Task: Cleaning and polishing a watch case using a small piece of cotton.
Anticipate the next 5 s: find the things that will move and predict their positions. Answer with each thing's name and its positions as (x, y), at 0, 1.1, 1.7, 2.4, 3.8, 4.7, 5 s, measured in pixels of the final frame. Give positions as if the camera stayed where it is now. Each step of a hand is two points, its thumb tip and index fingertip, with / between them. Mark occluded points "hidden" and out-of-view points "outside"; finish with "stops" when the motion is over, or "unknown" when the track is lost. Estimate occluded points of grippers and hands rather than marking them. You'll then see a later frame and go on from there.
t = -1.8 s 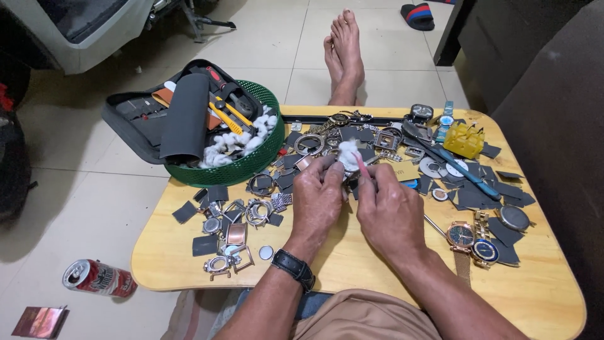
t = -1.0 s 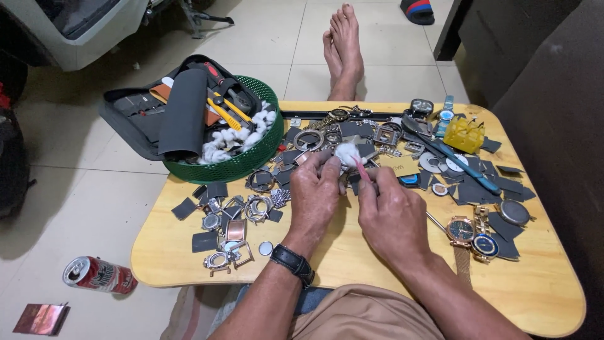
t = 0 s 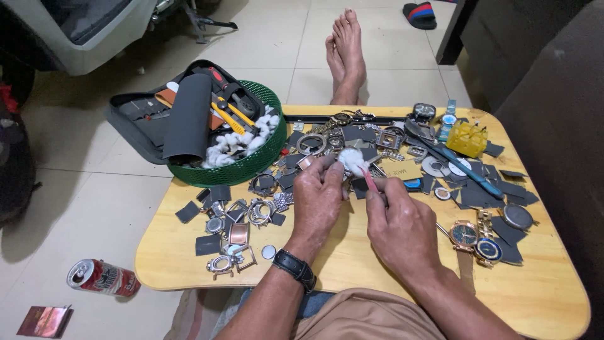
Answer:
small white cotton piece: (356, 165) (356, 155) (353, 159) (353, 154) (350, 155) (353, 148) (352, 147)
pink tweezers: (369, 179) (371, 173) (367, 176) (367, 172) (365, 172) (366, 165) (364, 163)
right hand: (369, 194)/(370, 189) (374, 183)/(369, 183) (367, 188)/(367, 186) (367, 184)/(365, 183) (370, 184)/(365, 183) (370, 176)/(367, 175) (365, 175)/(362, 174)

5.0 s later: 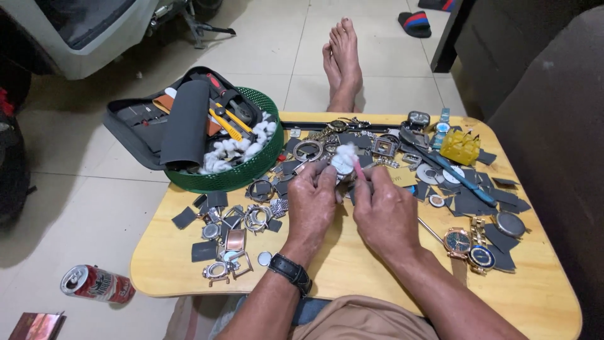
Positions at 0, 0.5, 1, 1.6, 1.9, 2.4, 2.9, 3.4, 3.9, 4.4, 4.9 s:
small white cotton piece: (346, 154) (342, 174) (339, 173) (342, 157) (345, 158) (348, 162) (337, 163) (346, 163) (347, 163) (340, 158) (346, 163)
pink tweezers: (359, 170) (355, 189) (351, 187) (355, 173) (358, 174) (363, 179) (353, 182) (363, 178) (364, 180) (354, 175) (362, 181)
right hand: (359, 182)/(357, 181) (357, 200)/(356, 197) (354, 197)/(350, 197) (357, 186)/(354, 184) (360, 186)/(357, 183) (364, 188)/(362, 188) (354, 193)/(353, 188) (369, 188)/(364, 187) (366, 187)/(365, 190) (363, 184)/(357, 183) (362, 190)/(362, 189)

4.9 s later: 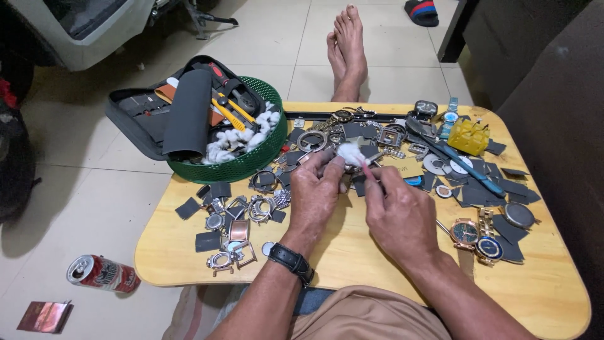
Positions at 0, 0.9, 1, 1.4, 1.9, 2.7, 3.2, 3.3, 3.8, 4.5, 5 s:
right hand: (368, 181)/(369, 179) (364, 176)/(360, 175) (371, 181)/(367, 179) (374, 177)/(374, 178) (368, 178)/(363, 179) (379, 172)/(373, 173) (368, 183)/(365, 182) (374, 175)/(372, 176) (369, 182)/(367, 180) (376, 178)/(374, 179) (362, 177)/(362, 178)

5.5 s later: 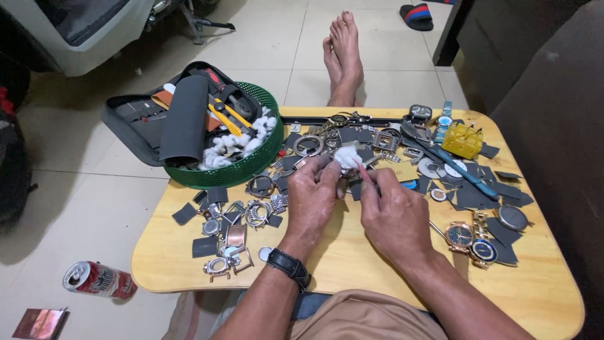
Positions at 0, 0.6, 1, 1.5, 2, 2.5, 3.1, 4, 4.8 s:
right hand: (369, 183)/(364, 183) (367, 182)/(366, 183) (367, 175)/(363, 176) (366, 181)/(365, 181) (354, 183)/(356, 183) (361, 180)/(361, 179) (371, 182)/(366, 181) (362, 188)/(361, 187) (362, 180)/(359, 180)

